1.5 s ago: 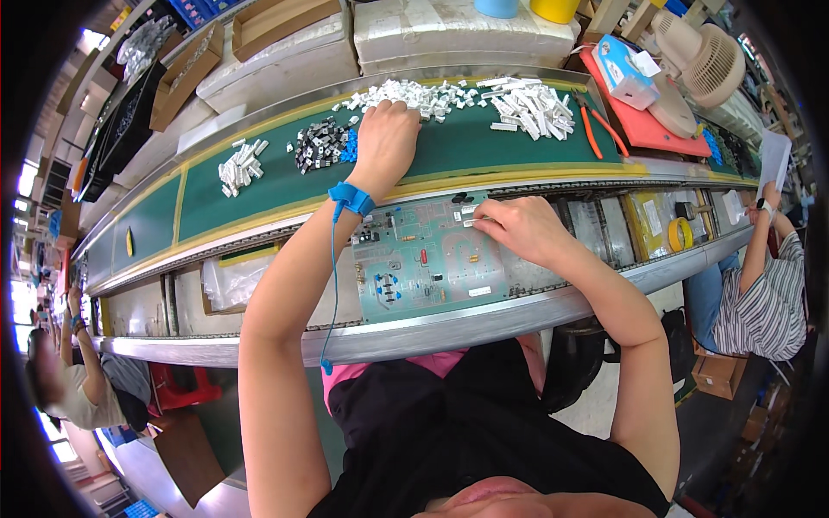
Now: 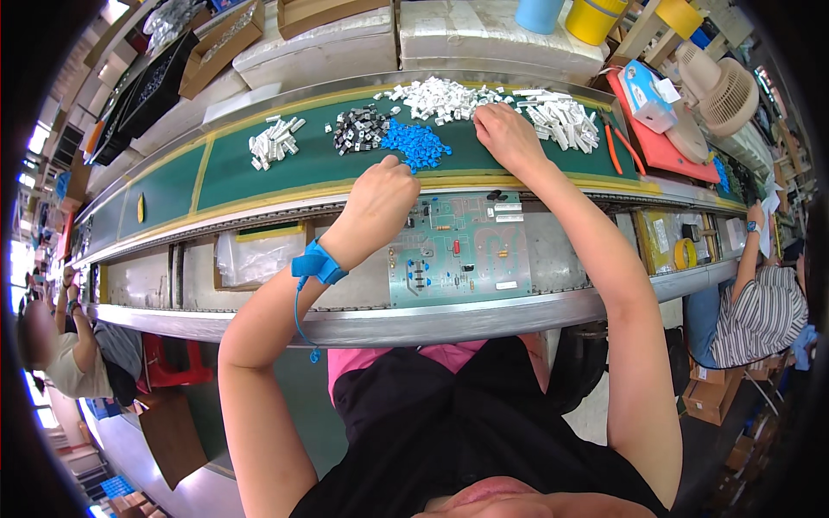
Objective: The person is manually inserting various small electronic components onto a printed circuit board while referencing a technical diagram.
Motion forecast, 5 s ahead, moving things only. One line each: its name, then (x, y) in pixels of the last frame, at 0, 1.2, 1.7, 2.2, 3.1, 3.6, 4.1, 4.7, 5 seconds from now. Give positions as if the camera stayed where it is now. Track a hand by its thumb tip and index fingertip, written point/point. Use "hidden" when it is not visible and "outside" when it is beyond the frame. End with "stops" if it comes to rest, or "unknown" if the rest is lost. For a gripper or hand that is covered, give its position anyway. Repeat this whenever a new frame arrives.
small white connector: hidden hidden (444, 172) (462, 221) stops
small white connector: hidden hidden hidden hidden (479, 232) (465, 283) (467, 286) hidden hidden
left hand: (409, 200)/(404, 199) (439, 122)/(432, 117) (446, 173)/(450, 167) (462, 236)/(461, 229) (455, 212)/(457, 206) (383, 168)/(383, 163) (391, 175)/(393, 169) (391, 173)/(394, 166) (378, 162)/(378, 156)
right hand: (481, 124)/(483, 123) (466, 229)/(465, 218) (487, 129)/(485, 125) (483, 117)/(489, 112) (488, 239)/(482, 228) (473, 290)/(465, 280) (478, 291)/(463, 278) (457, 314)/(442, 295) (402, 333)/(389, 309)

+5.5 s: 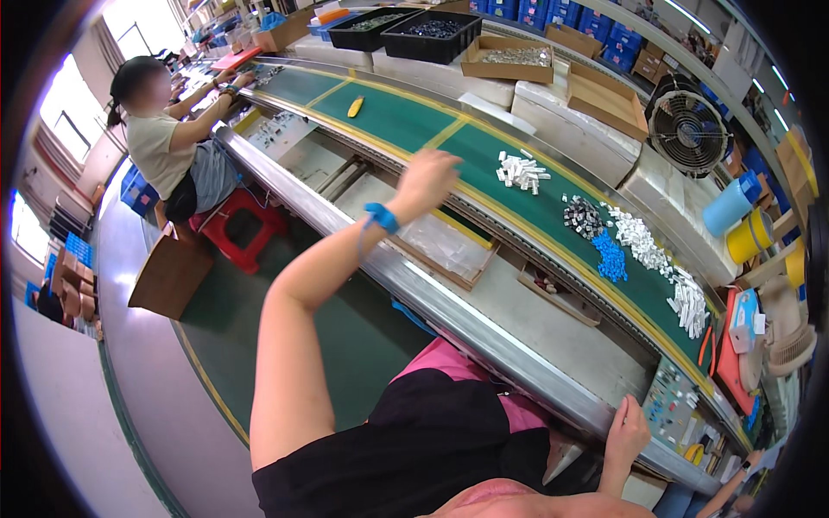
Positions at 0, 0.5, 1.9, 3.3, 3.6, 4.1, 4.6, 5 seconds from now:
long white connector: hidden hidden hidden (564, 365) (565, 365) (585, 382) stops
small blue component: hidden hidden hidden hidden hidden (605, 292) (559, 322) (552, 323)
left hand: (451, 172)/(456, 162) (279, 164)/(275, 153) (523, 187)/(519, 185) (558, 368)/(573, 366) (562, 372)/(576, 370) (595, 263)/(594, 259) (598, 270)/(597, 266) (603, 275)/(602, 269)
right hand: (621, 404)/(625, 398) (610, 399)/(612, 394) (613, 375)/(615, 373) (624, 278)/(626, 280) (628, 276)/(629, 271) (601, 300)/(605, 295) (560, 328)/(563, 323) (556, 330)/(559, 324)

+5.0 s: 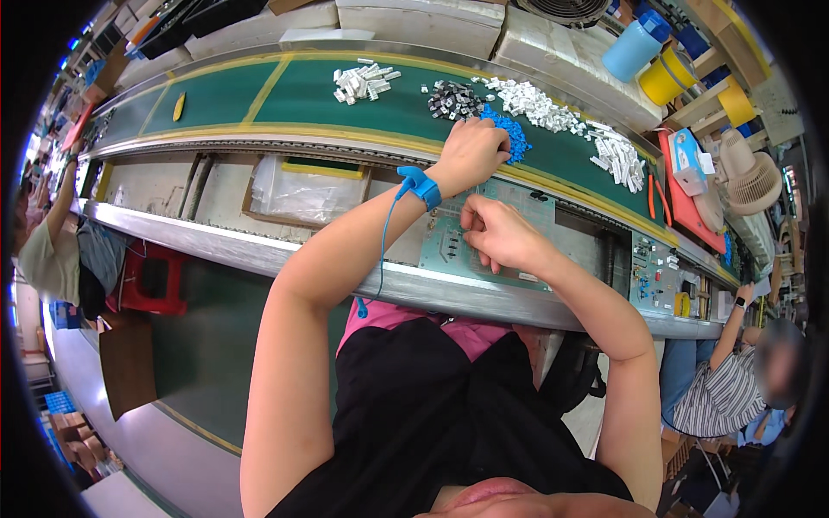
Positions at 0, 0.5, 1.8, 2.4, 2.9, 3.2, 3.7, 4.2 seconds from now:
small blue component: (464, 233) (464, 235) (484, 242) stops
small blue component: hidden (505, 134) (465, 230) stops
small blue component: hidden hidden hidden (521, 157) (518, 166) (519, 167) (521, 169) (519, 174)
left hand: (506, 157)/(502, 150) (505, 141)/(499, 138) (456, 235)/(463, 224) stops
right hand: (472, 238)/(472, 230) (472, 238)/(469, 229) (513, 171)/(513, 164) (518, 164)/(518, 161) (512, 172)/(512, 168) (512, 174)/(512, 169) stops

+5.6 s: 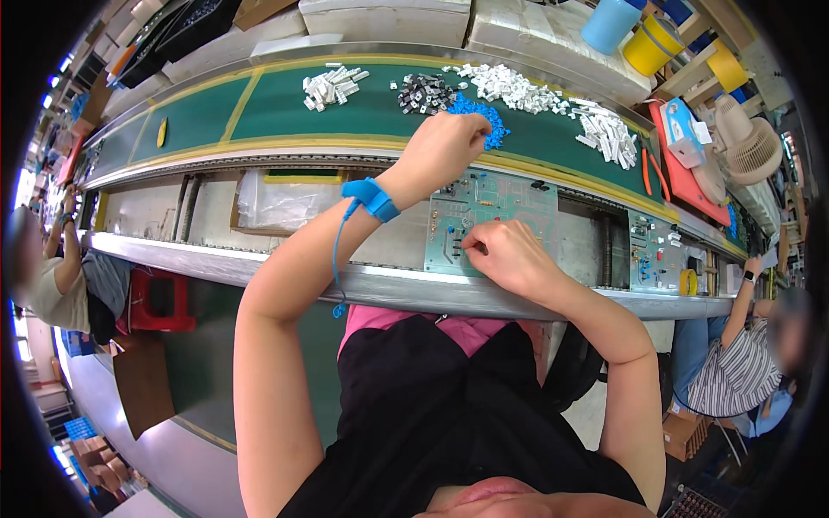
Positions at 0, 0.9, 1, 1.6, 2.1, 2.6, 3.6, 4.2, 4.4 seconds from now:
small blue component: (487, 131) (444, 236) (447, 240) (446, 243) stops
long white connector: hidden hidden hidden (587, 141) (570, 158) (543, 199) stops
long white connector: hidden hidden hidden hidden hidden hidden (572, 120) (557, 186) (542, 208)
left hand: (476, 139)/(478, 134) (435, 239)/(438, 231) (436, 243)/(439, 235) (439, 246)/(440, 236) (440, 248)/(442, 235) (425, 138)/(433, 122) (424, 120)/(421, 112) (429, 120)/(424, 112) (435, 125)/(436, 118)
right hand: (476, 251)/(471, 246) (525, 180)/(521, 173) (558, 149)/(558, 137) (581, 144)/(588, 142) (581, 166)/(583, 164) (552, 205)/(554, 201) (570, 133)/(565, 114) (571, 193)/(574, 189) (556, 214)/(559, 209)

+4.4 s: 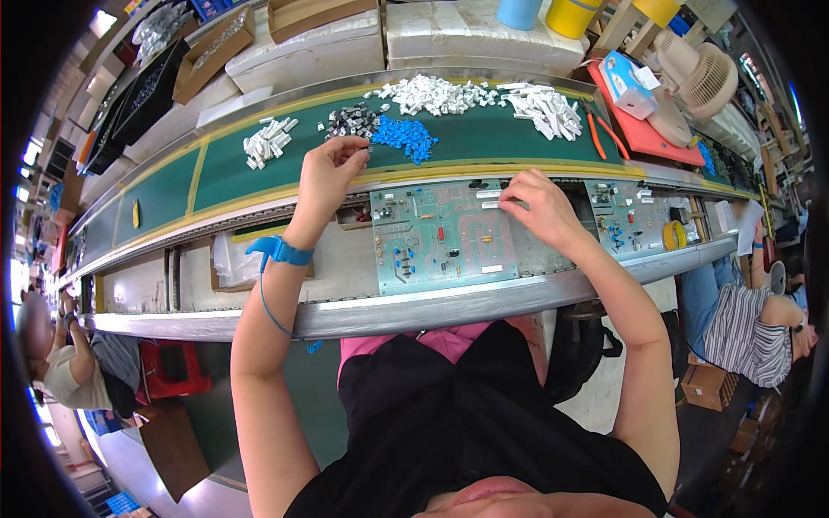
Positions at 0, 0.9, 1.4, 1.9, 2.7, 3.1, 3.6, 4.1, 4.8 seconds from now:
small black and silver component: (367, 149) (391, 207) (391, 208) (396, 207) (393, 211) (386, 213) stops
small black and silver component: hidden hidden hidden (361, 128) (411, 199) (410, 200) (395, 213) stops
small white connector: hidden hidden hidden hidden hidden hidden hidden (395, 120) (399, 192)
left hand: (365, 155)/(365, 147) (385, 216)/(385, 207) (388, 220)/(387, 209) (392, 220)/(392, 211) (399, 219)/(395, 204) (387, 188)/(384, 185) (380, 107)/(378, 107) (392, 129)/(385, 127) (396, 197)/(395, 192)
right hand: (506, 207)/(508, 201) (468, 186)/(468, 180) (370, 151)/(370, 149) (367, 144)/(371, 140) (422, 201)/(421, 195) (420, 200)/(421, 197) (425, 126)/(418, 126) (421, 113)/(419, 113) (460, 165)/(456, 159)

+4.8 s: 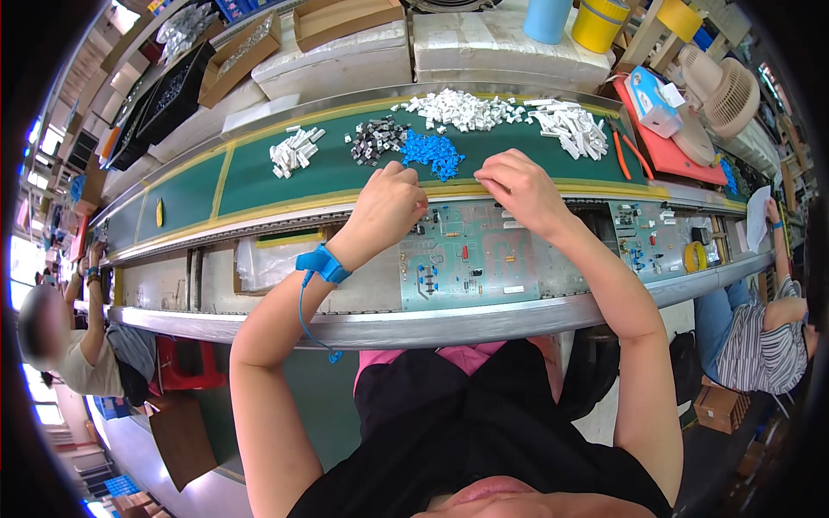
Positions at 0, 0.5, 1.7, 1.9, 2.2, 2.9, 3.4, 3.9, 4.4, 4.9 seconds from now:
small white connector: (478, 177) (470, 229) stops
small white connector: hidden hidden (471, 202) (473, 232) (472, 239) stops
small white connector: hidden hidden hidden hidden (499, 140) (494, 218) stops
small white connector: hidden hidden hidden hidden hidden hidden (436, 112) (452, 233) (475, 291) (472, 290)
left hand: (421, 211)/(420, 207) (432, 160)/(427, 162) (464, 207)/(464, 203) (468, 233)/(465, 228) (467, 243)/(467, 239) (431, 127)/(426, 124) (434, 121)/(430, 120) (438, 241)/(439, 234) (469, 298)/(471, 289) (458, 288)/(455, 277)
right hand: (486, 183)/(483, 177) (477, 232)/(466, 218) (499, 119)/(504, 120) (501, 122)/(505, 123) (500, 144)/(501, 139) (500, 221)/(499, 216) (500, 222)/(506, 219) (503, 207)/(501, 194) stops

